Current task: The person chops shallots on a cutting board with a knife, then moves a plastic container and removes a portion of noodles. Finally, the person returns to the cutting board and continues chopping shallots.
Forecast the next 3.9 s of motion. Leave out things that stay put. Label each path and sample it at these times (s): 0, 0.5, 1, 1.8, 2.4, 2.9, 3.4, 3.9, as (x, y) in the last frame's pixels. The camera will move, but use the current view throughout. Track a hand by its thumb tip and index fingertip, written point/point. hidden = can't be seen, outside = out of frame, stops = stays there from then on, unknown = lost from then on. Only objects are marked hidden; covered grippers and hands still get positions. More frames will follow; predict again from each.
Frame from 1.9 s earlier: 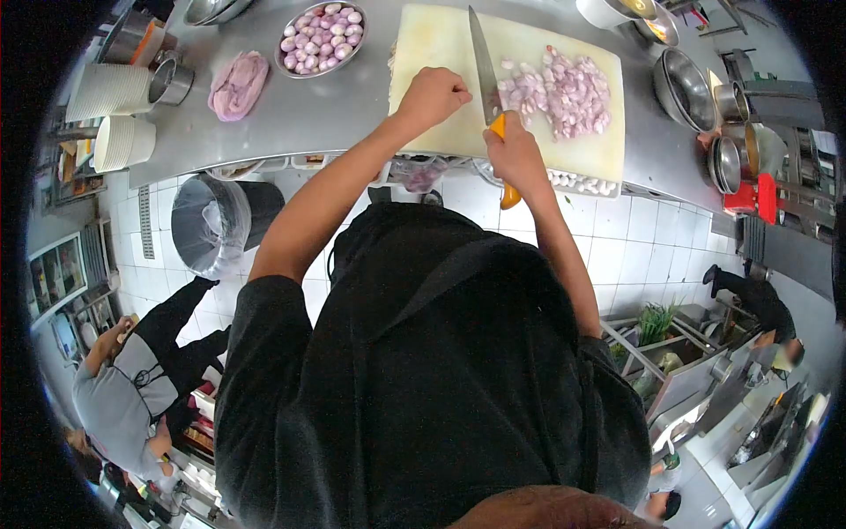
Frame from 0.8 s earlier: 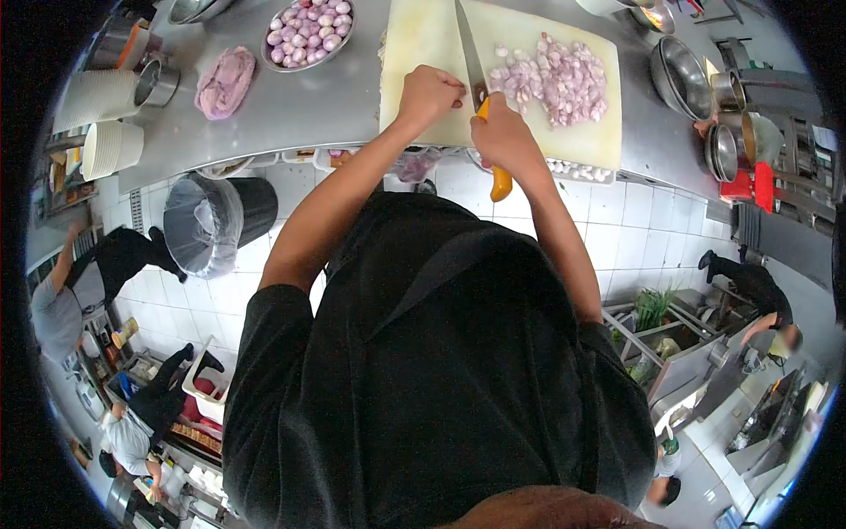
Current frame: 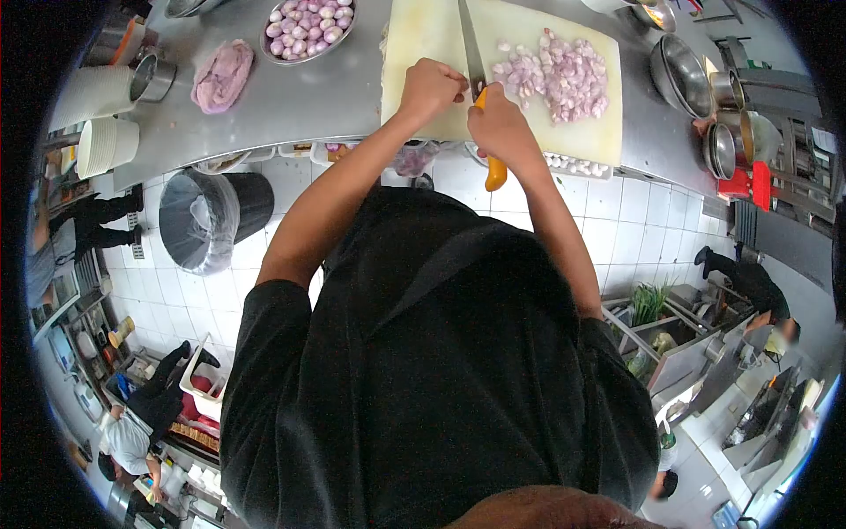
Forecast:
knife with orange handle: (477, 82) (472, 78) (485, 74) (527, 82) (506, 84) (536, 87) (498, 73) (496, 75)
right hand: (477, 113)/(485, 107) (470, 108)/(480, 102) (478, 104)/(489, 98) (519, 113)/(532, 105) (502, 112)/(516, 104) (530, 109)/(541, 107) (494, 101)/(508, 93) (492, 101)/(506, 91)

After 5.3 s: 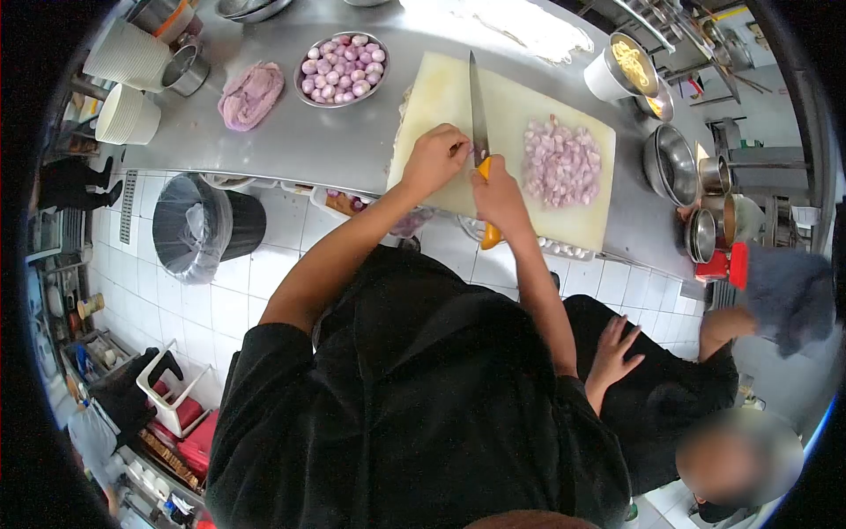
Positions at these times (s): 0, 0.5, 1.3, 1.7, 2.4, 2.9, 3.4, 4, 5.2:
knife with orange handle: (481, 148) (478, 148) (496, 153) (489, 159) (478, 149) (477, 150) (479, 150) (471, 143) (486, 167)
peeled shallot: (468, 147) (467, 145) (482, 148) (468, 146) (468, 148) (466, 147) (466, 146) (467, 150) (474, 163)
right hand: (476, 175)/(489, 171) (472, 171)/(486, 166) (491, 181)/(501, 176) (486, 185)/(500, 182) (476, 179)/(489, 175) (470, 175)/(484, 170) (472, 175)/(484, 170) (464, 175)/(477, 165) (476, 193)/(489, 189)

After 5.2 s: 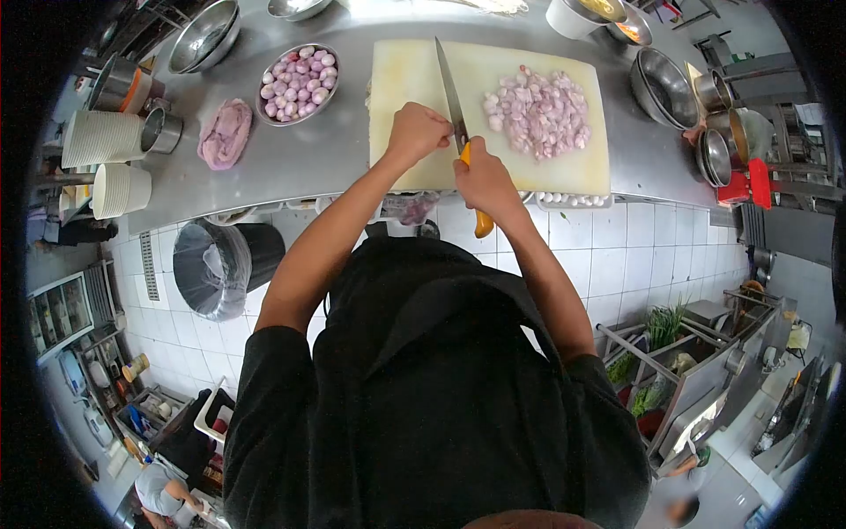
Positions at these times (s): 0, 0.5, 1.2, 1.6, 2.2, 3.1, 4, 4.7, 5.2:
knife with orange handle: (461, 135) (463, 137) (459, 130) (455, 124) (453, 128) (487, 129) (471, 133) (469, 130) (460, 125)
left hand: (448, 129)/(446, 131) (447, 128)/(446, 129) (445, 127)/(447, 128) (445, 127)/(448, 129) (335, 92)/(333, 75) (328, 61)/(328, 50) (452, 132)/(451, 126) stops
right hand: (458, 164)/(471, 156) (462, 163)/(473, 158) (459, 157)/(469, 152) (452, 152)/(463, 145) (453, 158)/(464, 150) (484, 158)/(496, 149) (470, 162)/(485, 153) (464, 156)/(476, 153) (457, 156)/(471, 149)

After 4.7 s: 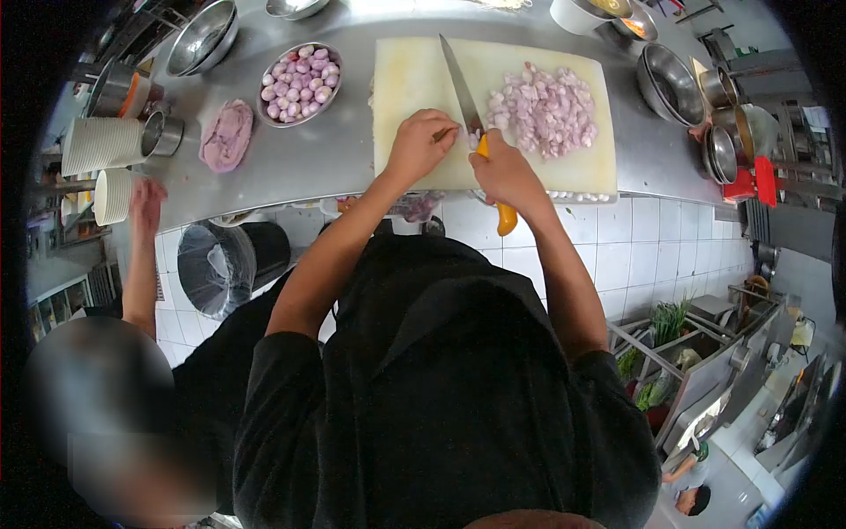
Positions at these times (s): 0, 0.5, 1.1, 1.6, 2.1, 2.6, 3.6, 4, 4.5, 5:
knife with orange handle: (475, 130) (466, 125) (495, 132) (503, 140) (471, 138) (458, 124) (454, 120) (452, 121) (448, 117) (451, 127)
right hand: (470, 157)/(483, 153) (463, 156)/(477, 148) (491, 160)/(506, 151) (497, 165)/(511, 156) (469, 165)/(484, 156) (458, 146)/(469, 139) (454, 146)/(466, 140) (453, 146)/(465, 140) (451, 150)/(461, 139) (451, 156)/(463, 151)

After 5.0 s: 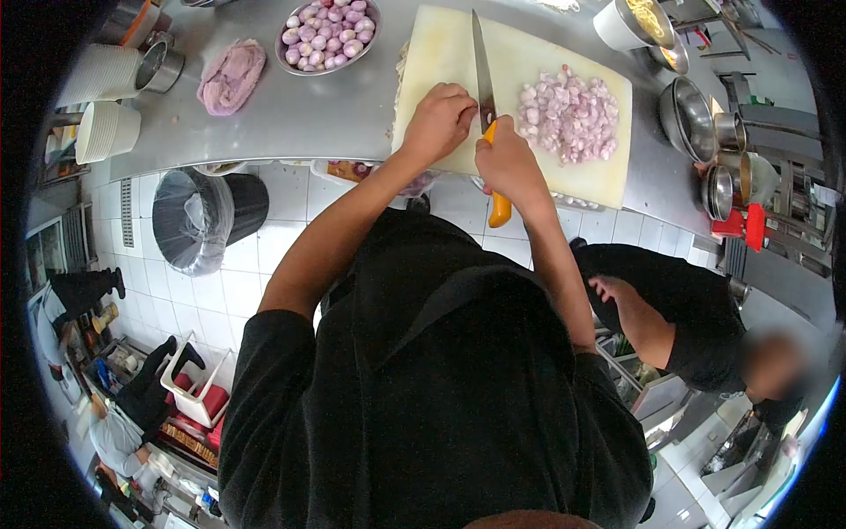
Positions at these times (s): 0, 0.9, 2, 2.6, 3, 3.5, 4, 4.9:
knife with orange handle: (488, 112) (515, 100) (530, 122) (531, 121) (511, 115) (502, 120) (498, 116) (489, 103)
left hand: (472, 112)/(474, 107) (478, 120)/(482, 112) (346, 40)/(358, 23) (461, 113)/(471, 108) (475, 113)/(470, 101) (476, 110)/(474, 104) stops
right hand: (483, 143)/(494, 139) (504, 131)/(515, 128) (520, 150)/(532, 141) (522, 150)/(536, 141) (506, 146)/(520, 137) (500, 149)/(513, 144) (495, 146)/(509, 143) (488, 131)/(501, 122)

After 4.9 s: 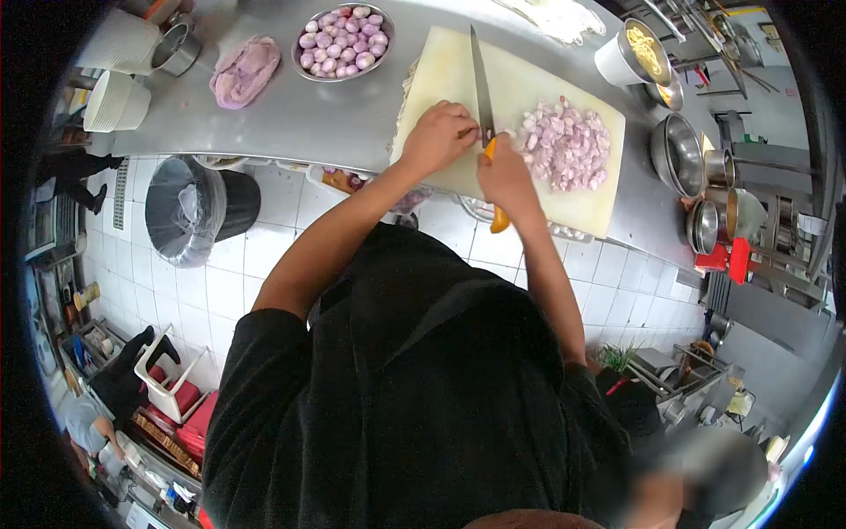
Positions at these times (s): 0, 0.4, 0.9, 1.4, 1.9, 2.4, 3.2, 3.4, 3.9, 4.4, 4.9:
knife with orange handle: (488, 127) (491, 130) (482, 122) (494, 126) (518, 124) (521, 144) (486, 153) stops
left hand: (473, 135)/(473, 131) (472, 135)/(473, 129) (474, 134)/(473, 127) (477, 136)/(477, 128) (472, 137)/(473, 130) (487, 132)/(490, 121) (474, 139)/(469, 137) stops
right hand: (484, 154)/(497, 146) (485, 156)/(498, 152) (478, 154)/(491, 147) (491, 154)/(501, 155) (510, 154)/(523, 149) (517, 169)/(525, 167) (478, 183)/(490, 177) (477, 183)/(489, 175) (478, 182)/(490, 178) stops

